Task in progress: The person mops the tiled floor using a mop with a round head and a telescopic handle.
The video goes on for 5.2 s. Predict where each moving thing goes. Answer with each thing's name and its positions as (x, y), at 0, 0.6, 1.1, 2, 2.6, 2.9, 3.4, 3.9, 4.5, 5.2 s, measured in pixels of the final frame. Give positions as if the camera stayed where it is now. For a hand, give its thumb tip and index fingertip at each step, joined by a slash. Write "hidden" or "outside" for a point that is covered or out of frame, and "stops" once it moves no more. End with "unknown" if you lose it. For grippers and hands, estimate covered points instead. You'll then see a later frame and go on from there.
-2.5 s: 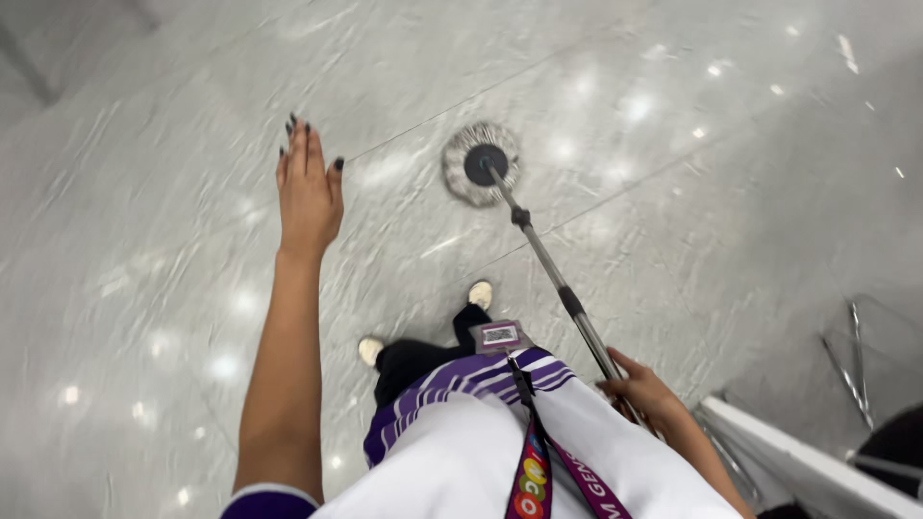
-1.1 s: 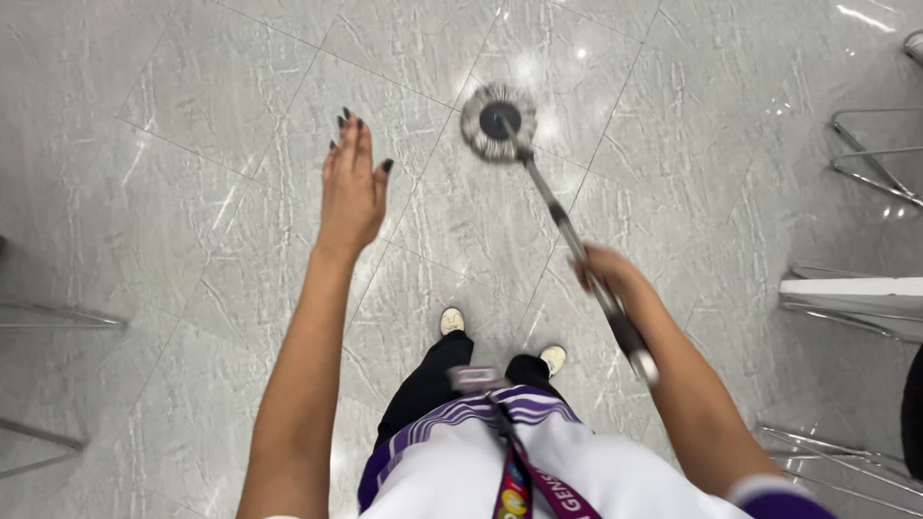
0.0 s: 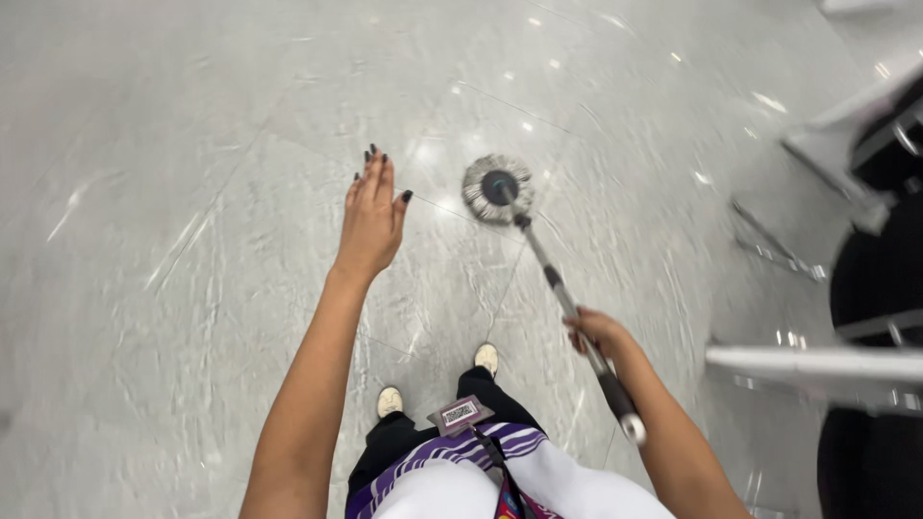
round-head mop with telescopic handle: (551, 274) (545, 368) (463, 298) (464, 387) (574, 514) (539, 453) (476, 336) (502, 416) (522, 302) (524, 264)
left hand: (402, 199)/(386, 163) (468, 175)/(459, 137) (303, 273)/(285, 237) (327, 357)/(305, 322) (437, 401)/(419, 367) (389, 395)/(373, 360) (305, 329)/(278, 280) (327, 266)/(323, 232) (405, 285)/(397, 246) (417, 280)/(406, 246)
right hand: (559, 319)/(561, 316) (592, 453)/(588, 410) (479, 349)/(478, 332) (500, 453)/(493, 417) outside outside/(585, 486) (487, 396)/(492, 385) (519, 506)/(532, 471) (544, 353)/(546, 354) (553, 305)/(553, 304)

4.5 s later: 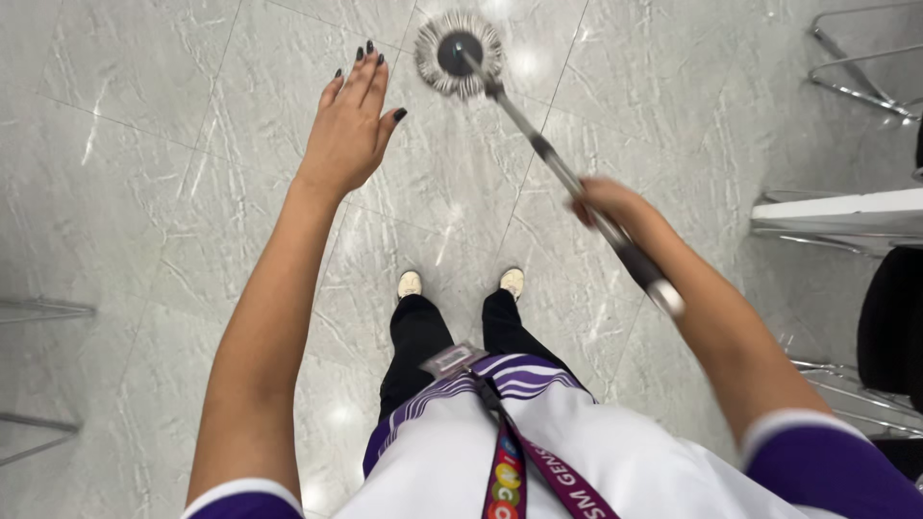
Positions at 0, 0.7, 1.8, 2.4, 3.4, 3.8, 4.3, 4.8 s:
round-head mop with telescopic handle: (542, 147) (544, 104) (482, 26) (512, 148) (584, 75) outside (545, 123) (597, 131)
left hand: (398, 113)/(382, 64) (412, 107)/(395, 66) outside outside outside outside outside outside
right hand: (567, 201)/(570, 203) (578, 150)/(578, 150) (498, 81)/(501, 83) (549, 218)/(554, 183) (639, 129)/(628, 93) (547, 38)/(546, 13) (563, 194)/(569, 183) (608, 197)/(608, 194)

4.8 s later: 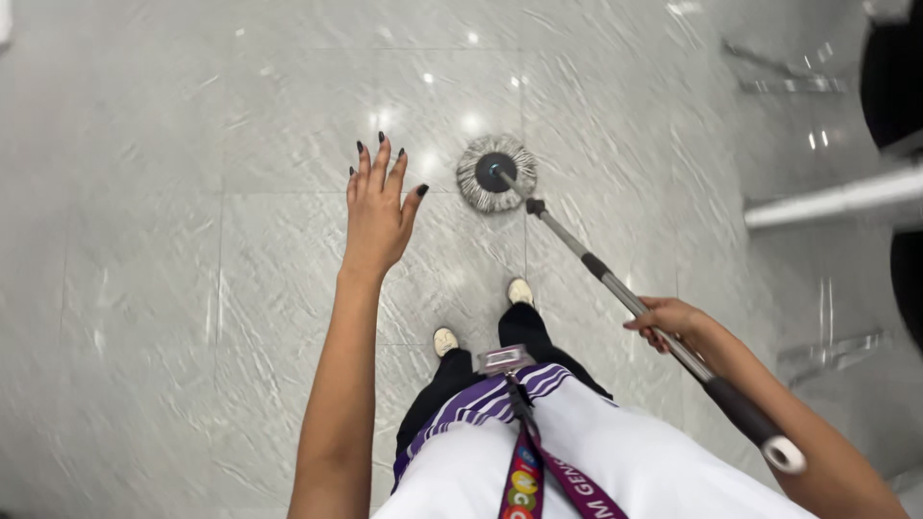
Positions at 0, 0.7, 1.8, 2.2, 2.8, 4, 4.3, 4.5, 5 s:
round-head mop with telescopic handle: (594, 265) (579, 236) (499, 217) (485, 207) (383, 230) (426, 217) (453, 233) (383, 213) (404, 231)
left hand: (422, 187)/(404, 154) (323, 205)/(283, 166) (240, 241)/(191, 225) (237, 258)/(217, 237) (147, 272)/(120, 247) (181, 234)/(149, 208) (157, 235)/(120, 205) (143, 294)/(97, 271) (164, 298)/(116, 275)
right hand: (630, 328)/(627, 318) (629, 294)/(624, 250) (558, 240)/(534, 216) (540, 213)/(545, 215) (435, 253)/(426, 244) (501, 232)/(472, 204) (529, 244)/(504, 220) (443, 213)/(424, 209) (472, 247)/(475, 246)

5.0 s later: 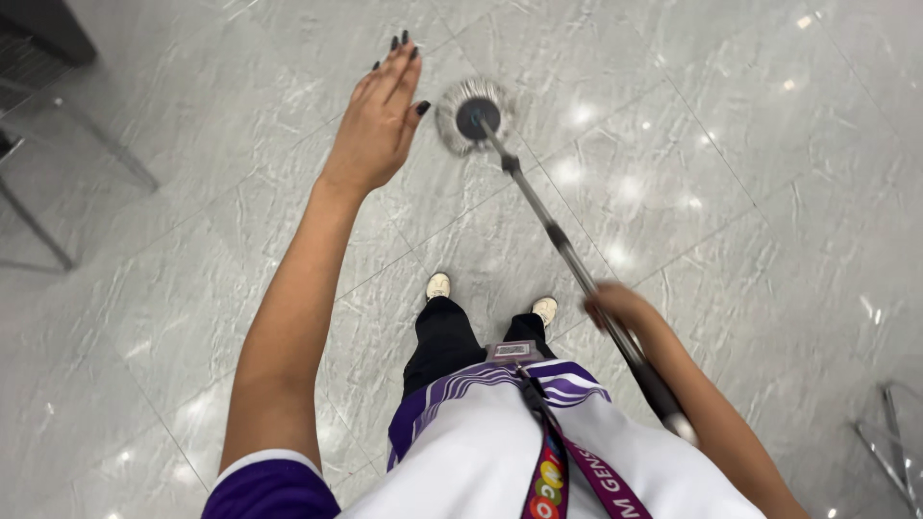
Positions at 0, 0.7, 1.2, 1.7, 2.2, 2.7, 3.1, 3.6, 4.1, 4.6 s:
round-head mop with telescopic handle: (557, 235) (535, 149) (609, 299) (615, 204) (594, 242) (617, 323) (533, 185) (595, 269) (615, 233) (588, 169)
left hand: (416, 111)/(415, 61) (416, 126)/(396, 65) (465, 88)/(465, 39) (442, 104)/(434, 55) (421, 111)/(411, 67) (498, 82)/(512, 35) (391, 112)/(386, 63) (458, 91)/(460, 46) (467, 93)/(470, 48) (417, 72)/(417, 20)
right hand: (584, 303)/(586, 305) (540, 193)/(545, 200) (619, 375)/(631, 344) (644, 262)/(641, 249) (615, 311)/(617, 279) (650, 408)/(654, 364) (543, 234)/(546, 226) (634, 343)/(625, 330) (646, 281)/(640, 284) (612, 209)/(610, 224)

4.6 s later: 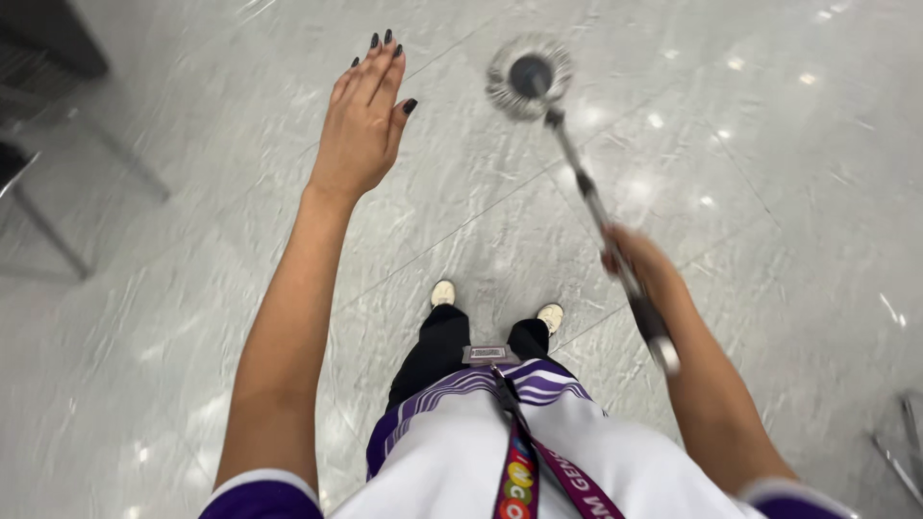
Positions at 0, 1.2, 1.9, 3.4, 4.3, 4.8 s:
round-head mop with telescopic handle: (586, 186) (559, 247) (553, 259) (639, 353) (548, 199) (580, 366)
left hand: (402, 108)/(400, 58) (451, 181)/(459, 144) (369, 231)/(370, 188) (476, 285)/(471, 246) (417, 157)/(415, 115) (571, 131)/(596, 100)
right hand: (610, 226)/(608, 241) (572, 301)/(572, 304) (564, 297)/(563, 305) (649, 426)/(649, 396) (547, 249)/(554, 245) (560, 450)/(565, 441)

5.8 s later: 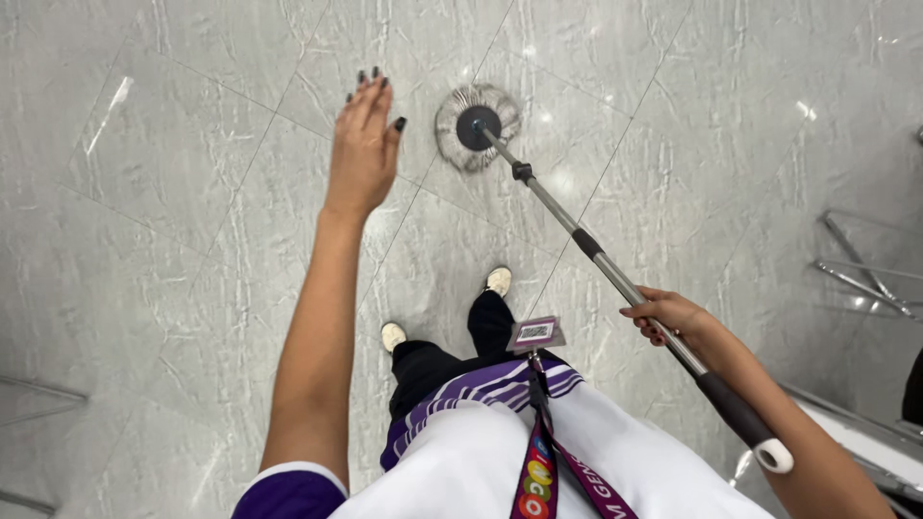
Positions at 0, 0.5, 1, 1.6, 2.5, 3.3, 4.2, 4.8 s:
round-head mop with telescopic handle: (587, 242) (495, 93) (556, 235) (470, 77) (441, 88) (521, 144) (539, 192) (500, 131)
left hand: (395, 124)/(387, 86) (341, 111)/(316, 59) (276, 35)/outside (237, 49)/outside (254, 64)/(226, 8) (336, 52)/(322, 1) (344, 14)/outside (262, 54)/outside
right hand: (624, 312)/(618, 306) (504, 133)/(516, 137) (585, 300)/(588, 295) (482, 127)/(488, 129) (461, 139)/(472, 139) (560, 202)/(565, 209) (562, 259)/(569, 258) (524, 188)/(528, 190)

